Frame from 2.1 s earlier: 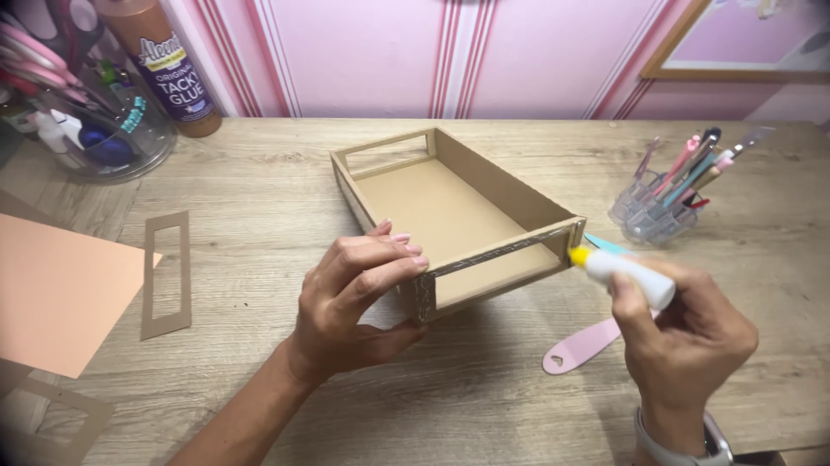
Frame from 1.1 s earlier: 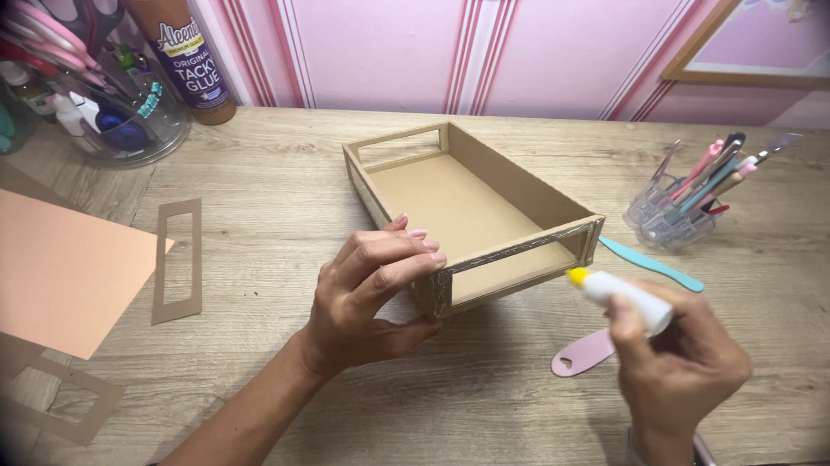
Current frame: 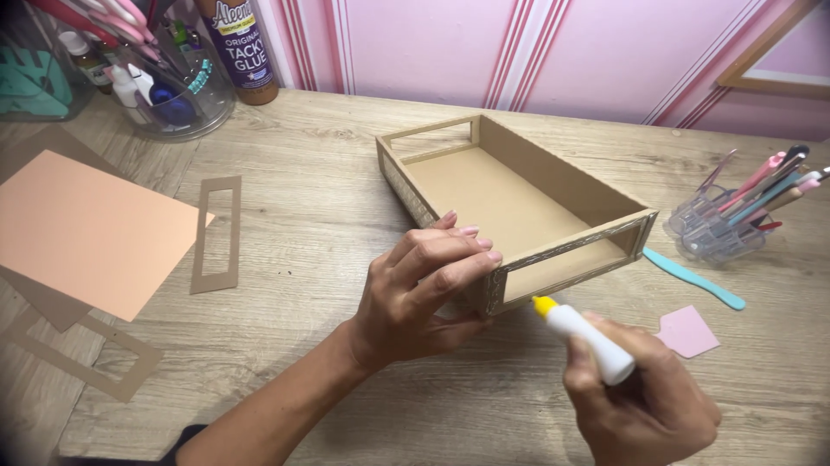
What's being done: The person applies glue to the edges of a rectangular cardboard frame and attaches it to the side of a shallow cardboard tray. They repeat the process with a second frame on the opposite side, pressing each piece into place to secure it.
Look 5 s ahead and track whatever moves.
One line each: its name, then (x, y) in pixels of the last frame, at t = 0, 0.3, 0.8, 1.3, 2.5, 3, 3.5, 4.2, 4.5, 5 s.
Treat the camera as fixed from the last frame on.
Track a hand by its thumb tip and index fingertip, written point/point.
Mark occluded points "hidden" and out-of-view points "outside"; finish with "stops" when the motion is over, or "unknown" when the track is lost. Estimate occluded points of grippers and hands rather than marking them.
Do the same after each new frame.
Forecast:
shallow cardboard tray: (506, 207) (509, 206) (507, 208) (508, 209) (479, 177) stops
small white glue bottle with yellow tip: (586, 340) (557, 350) (549, 355) (547, 348) (776, 224) hidden hidden (720, 229) stops
rectangular cardboard frame: (217, 234) (217, 234) (217, 234) (217, 234) (217, 234) (208, 229) (350, 427) (459, 321) (465, 327) (469, 332)
left hand: (504, 306)/(492, 261) (501, 302)/(495, 257) (501, 302)/(494, 259) (498, 299)/(493, 260) (409, 250)/(432, 211) (289, 237)/(289, 224) outside (398, 332)/(398, 302) (402, 327)/(399, 304) (400, 321)/(404, 305)
right hand: (579, 334)/(597, 321) (552, 351)/(563, 332) (540, 348)/(551, 335) (538, 337)/(549, 329) (765, 220)/(786, 230) unknown

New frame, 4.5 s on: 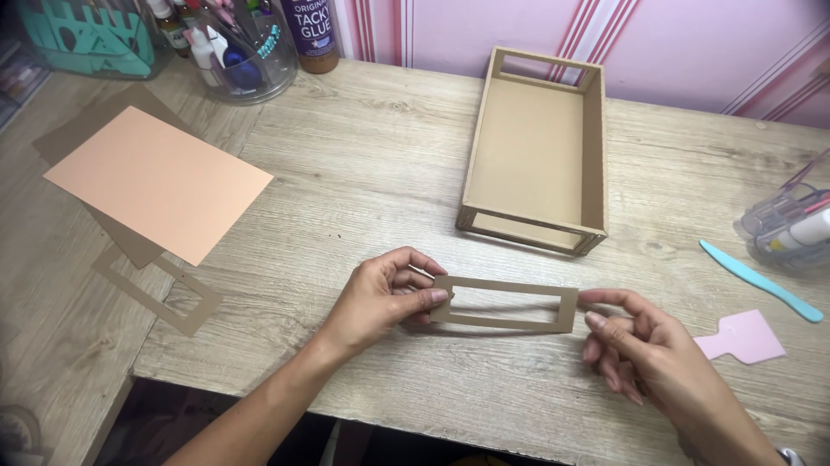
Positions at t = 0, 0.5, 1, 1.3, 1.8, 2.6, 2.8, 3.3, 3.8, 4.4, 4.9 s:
rectangular cardboard frame: (506, 304) (508, 308) (528, 308) (526, 309) (517, 310) (514, 228) (512, 225) (513, 222) (524, 213) stops
left hand: (442, 298)/(440, 276) (441, 293)/(445, 278) (447, 317)/(452, 310) (430, 311)/(443, 310) (444, 309)/(450, 289) (458, 230)/(456, 194) (460, 219)/(465, 195) (466, 212)/(469, 196) (468, 210)/(470, 199) (479, 220)/(469, 202) (474, 210)/(471, 201)
right hand: (593, 320)/(578, 303) (583, 325)/(587, 345) (616, 314)/(596, 322) (597, 336)/(618, 324) (602, 334)/(601, 327) (595, 265)/(596, 254) (593, 264)/(594, 251) (591, 263)/(596, 257) (591, 253)/(615, 235) (589, 234)/(596, 226) (593, 233)/(597, 224)

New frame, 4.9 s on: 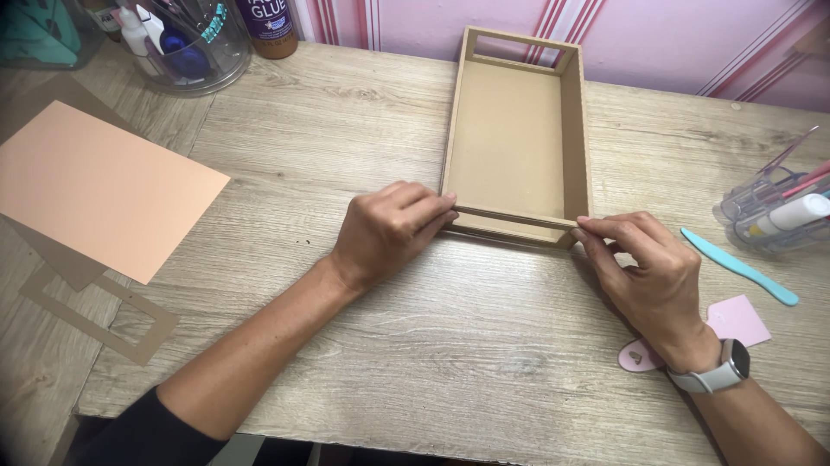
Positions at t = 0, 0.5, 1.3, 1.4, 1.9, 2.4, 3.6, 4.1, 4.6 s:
shallow cardboard tray: (516, 142) (517, 142) (576, 81) (581, 78) (578, 77) (577, 81) (579, 79) (581, 80) (571, 85)
rectangular cardboard frame: (512, 227) (514, 224) (593, 94) (598, 91) (603, 93) (601, 98) (601, 99) (599, 104) (590, 113)
left hand: (452, 212)/(449, 203) (453, 206)/(452, 200) (502, 110)/(504, 35) (506, 110)/(507, 42) (498, 110)/(510, 84) (496, 114)/(506, 85) (500, 116)/(524, 99) (501, 120)/(520, 98) (498, 130)/(525, 94)
right hand: (578, 232)/(582, 223) (576, 229)/(585, 221) (660, 166)/(728, 66) (667, 156)/(730, 64) (674, 152)/(728, 65) (671, 145)/(729, 67) (550, 165)/(526, 134) (672, 158)/(674, 147) (659, 151)/(680, 117)

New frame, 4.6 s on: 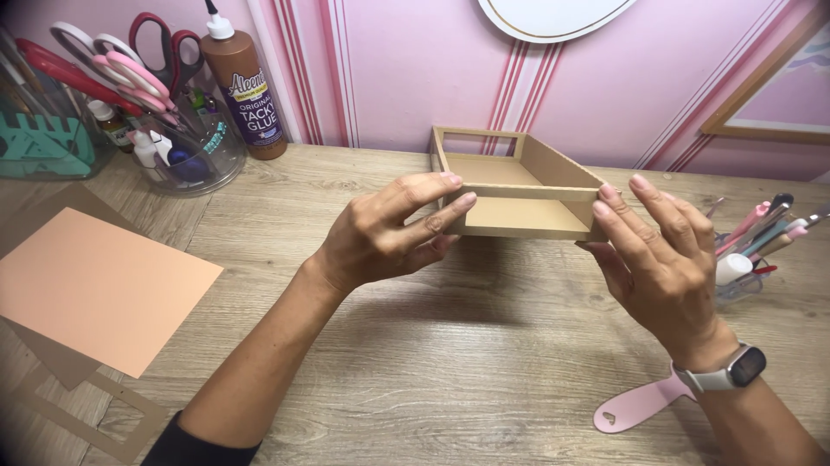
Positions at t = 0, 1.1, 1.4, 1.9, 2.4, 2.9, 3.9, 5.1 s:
shallow cardboard tray: (512, 185) (511, 187) (511, 186) (516, 184) (515, 184) (547, 174) (526, 267) (538, 232)
rectangular cardboard frame: (525, 212) (526, 212) (527, 212) (532, 206) (532, 205) (585, 98) (519, 127) (571, 133)
left hand: (453, 229)/(470, 203) (451, 229)/(465, 199) (451, 227)/(465, 198) (459, 224)/(459, 174) (455, 234)/(459, 174) (498, 171)/(482, 62) (477, 166)/(470, 150) (457, 168)/(437, 157)
right hand: (588, 237)/(596, 212) (552, 249)/(602, 195) (593, 229)/(604, 199) (593, 229)/(613, 201) (593, 237)/(623, 199) (677, 146)/(724, 105) (517, 161)/(529, 159) (712, 158)/(712, 163)

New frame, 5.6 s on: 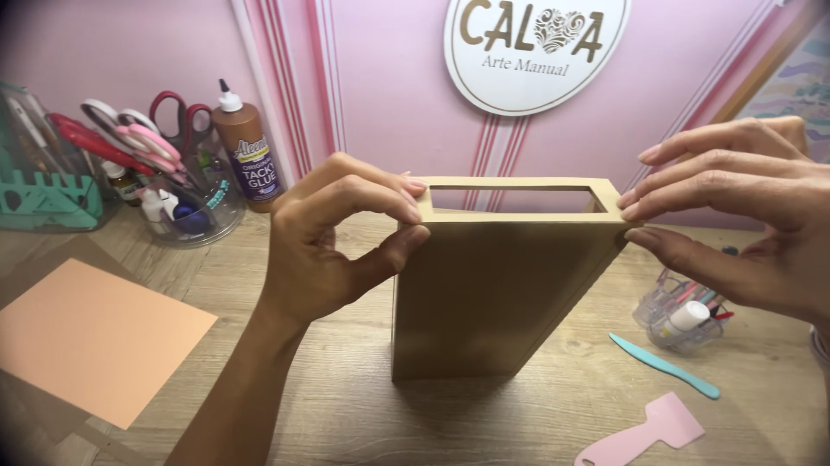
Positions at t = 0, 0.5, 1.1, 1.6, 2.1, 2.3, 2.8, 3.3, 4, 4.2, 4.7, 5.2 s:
shallow cardboard tray: (490, 282) (488, 282) (487, 287) (497, 291) (499, 290) (498, 295) (498, 317) (491, 316) (495, 318) (494, 314) (497, 310) (501, 315)
rectangular cardboard frame: (517, 199) (520, 200) (515, 200) (522, 206) (524, 204) (525, 206) (529, 233) (524, 222) (524, 218) (524, 217) (524, 216) (532, 240)
left hand: (426, 225)/(412, 216) (424, 219)/(413, 224) (458, 182)/(448, 190) (463, 183)/(444, 196) (435, 178)/(442, 179) (420, 191)/(426, 162) (417, 278)/(415, 225) (407, 273)/(401, 257) (409, 283)/(396, 256) (412, 276)/(409, 245) (415, 269)/(422, 243) (419, 331)/(392, 169)
right hand: (631, 235)/(631, 216) (636, 191)/(615, 184) (550, 179)/(540, 200) (565, 188)/(537, 201) (618, 190)/(562, 185) (640, 213)/(577, 173) (669, 258)/(599, 196) (653, 249)/(650, 234) (645, 275)/(656, 241) (631, 282)/(655, 241) (630, 274)/(651, 240) (645, 324)/(655, 192)

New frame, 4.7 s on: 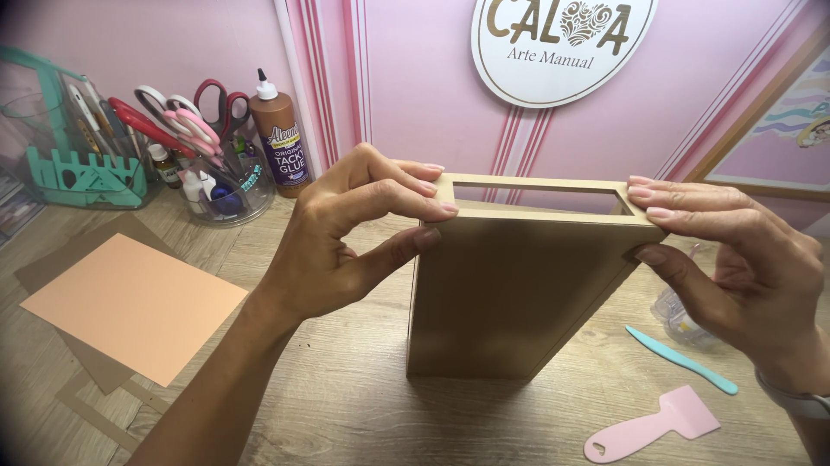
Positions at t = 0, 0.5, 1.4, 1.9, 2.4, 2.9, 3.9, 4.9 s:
shallow cardboard tray: (511, 280) (515, 287) (476, 252) stops
rectangular cardboard frame: (541, 199) (547, 223) (484, 322) (481, 319) stops
left hand: (437, 237)/(445, 213) (438, 294)/(419, 148) (406, 321)/(439, 291) (425, 322)/(441, 282) (429, 325)/(441, 285) (431, 307)/(431, 304) (430, 309)/(429, 304) (421, 310)/(428, 307)
right hand: (640, 255)/(661, 222) (655, 305)/(669, 179) (550, 327)/(528, 295) (523, 333)/(516, 301) (517, 334)/(514, 297) (447, 308)/(450, 302) (538, 320)/(531, 313) (440, 307)/(446, 304)

